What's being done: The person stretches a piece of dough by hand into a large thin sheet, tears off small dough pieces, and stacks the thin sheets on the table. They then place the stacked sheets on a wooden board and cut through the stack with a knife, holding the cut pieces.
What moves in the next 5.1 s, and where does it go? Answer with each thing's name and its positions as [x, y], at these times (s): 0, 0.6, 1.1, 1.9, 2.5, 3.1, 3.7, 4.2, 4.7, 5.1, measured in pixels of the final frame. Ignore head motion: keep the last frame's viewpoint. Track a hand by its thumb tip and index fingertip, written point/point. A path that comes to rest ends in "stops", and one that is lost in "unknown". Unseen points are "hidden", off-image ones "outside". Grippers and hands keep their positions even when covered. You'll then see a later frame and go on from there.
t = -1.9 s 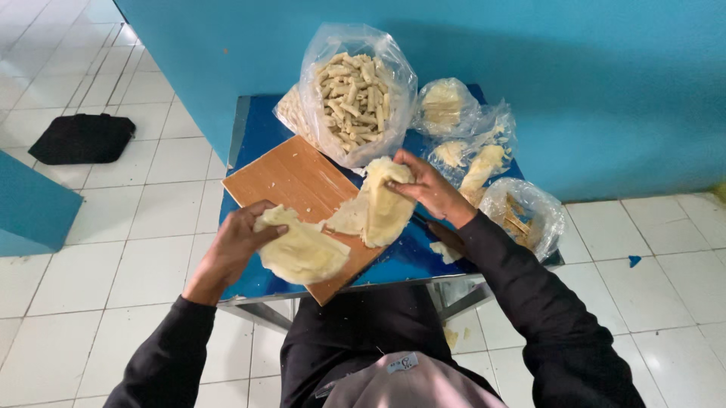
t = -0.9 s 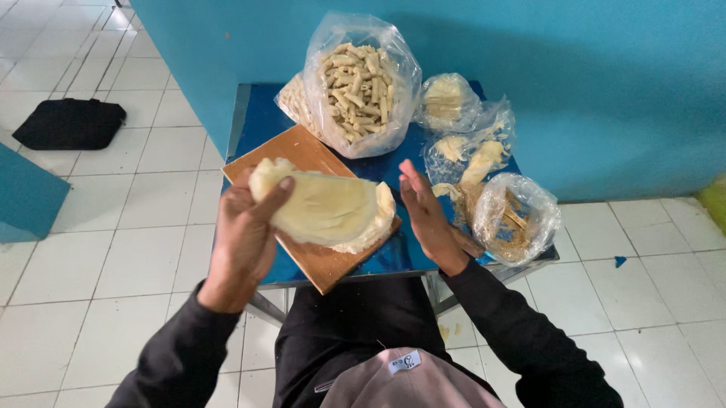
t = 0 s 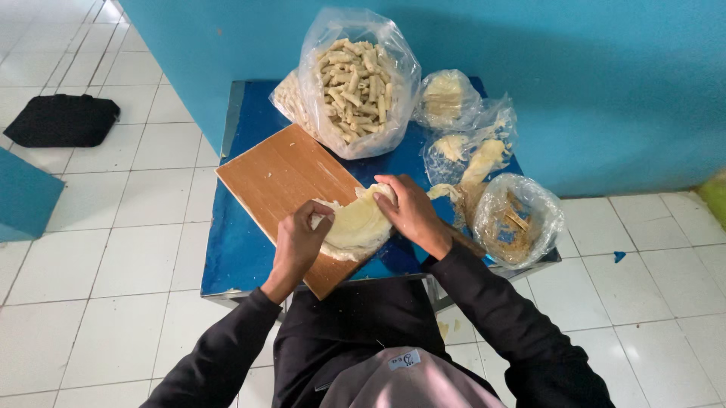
knife with wooden handle: [463, 240] [463, 240] [414, 203] [384, 240] [375, 231] [374, 234] [369, 231] [367, 234] [366, 236] [373, 245]
left hand: [330, 214]/[328, 211] [346, 231]/[330, 200] [363, 240]/[354, 189] [356, 249]/[376, 206] [357, 251]/[380, 206] [355, 253]/[377, 208] [348, 251]/[374, 205] stops
right hand: [362, 187]/[366, 165] [401, 195]/[402, 181] [434, 234]/[428, 220] [398, 261]/[410, 244] [380, 249]/[394, 237] [376, 252]/[391, 252] [372, 251]/[381, 238] [369, 253]/[383, 245] [369, 256]/[385, 255] [379, 268]/[397, 264]

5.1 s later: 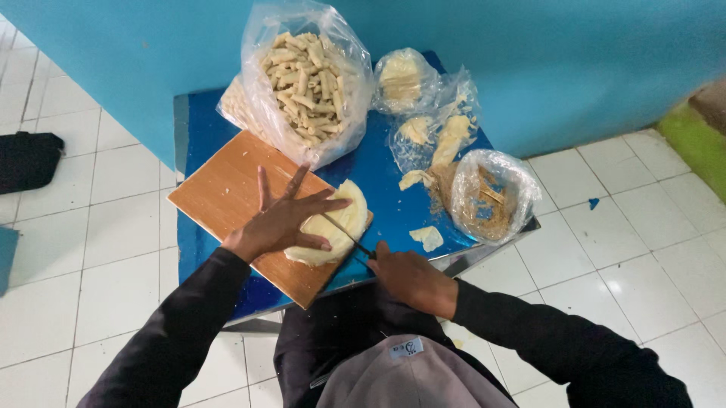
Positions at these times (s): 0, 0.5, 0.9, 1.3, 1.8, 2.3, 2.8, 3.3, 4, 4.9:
stack of thin dough sheets: [331, 224] [326, 220] [326, 221] [326, 217] [325, 218] [327, 225] [333, 231] [334, 232] [326, 230] [360, 231]
knife with wooden handle: [356, 243] [355, 244] [349, 239] [419, 230] hidden hidden hidden hidden hidden [406, 211]
left hand: [328, 252]/[344, 201] [322, 249]/[337, 198] [321, 248]/[338, 197] [328, 245]/[336, 184] [332, 240]/[303, 209] [327, 255]/[308, 221] [329, 260]/[309, 209] [320, 261]/[312, 236] [303, 256]/[300, 236] [346, 242]/[342, 211]
right hand: [367, 263]/[384, 256] [360, 264]/[380, 256] [355, 257]/[373, 248] [435, 257]/[449, 253] [311, 206]/[311, 155] [322, 226]/[312, 171] [346, 238]/[335, 197] [342, 223]/[329, 191] [338, 214]/[328, 183] [369, 227]/[366, 201]

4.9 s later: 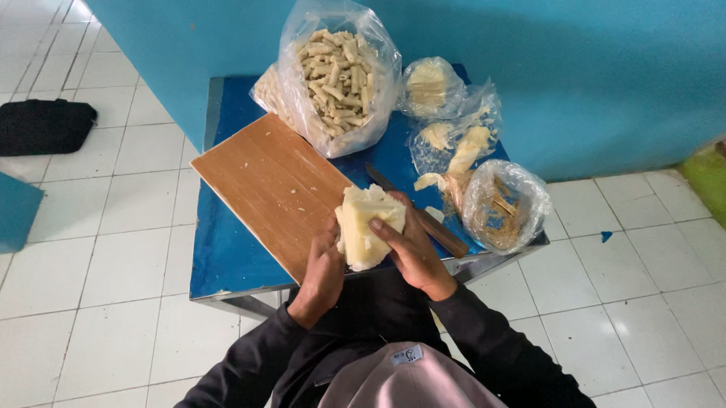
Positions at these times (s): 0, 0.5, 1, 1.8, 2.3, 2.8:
stack of thin dough sheets: [369, 227] [370, 222] [295, 248] [410, 222] [503, 214] [474, 209]
knife with wooden handle: [416, 212] [416, 212] [416, 212] [416, 212] [409, 212] [207, 180]
wooden cutting board: [278, 195] [280, 193] [231, 190] [235, 187] [226, 187] [226, 187]
left hand: [355, 235]/[354, 206] [291, 243]/[239, 207] [195, 210]/[157, 169] [195, 209]/[153, 179] [419, 232]/[437, 216] [232, 188]/[238, 161]
right hand: [379, 222]/[379, 198] [360, 207]/[352, 181] [287, 230]/[277, 201] [428, 204]/[408, 177] [533, 202]/[506, 166] [497, 197]/[473, 158]

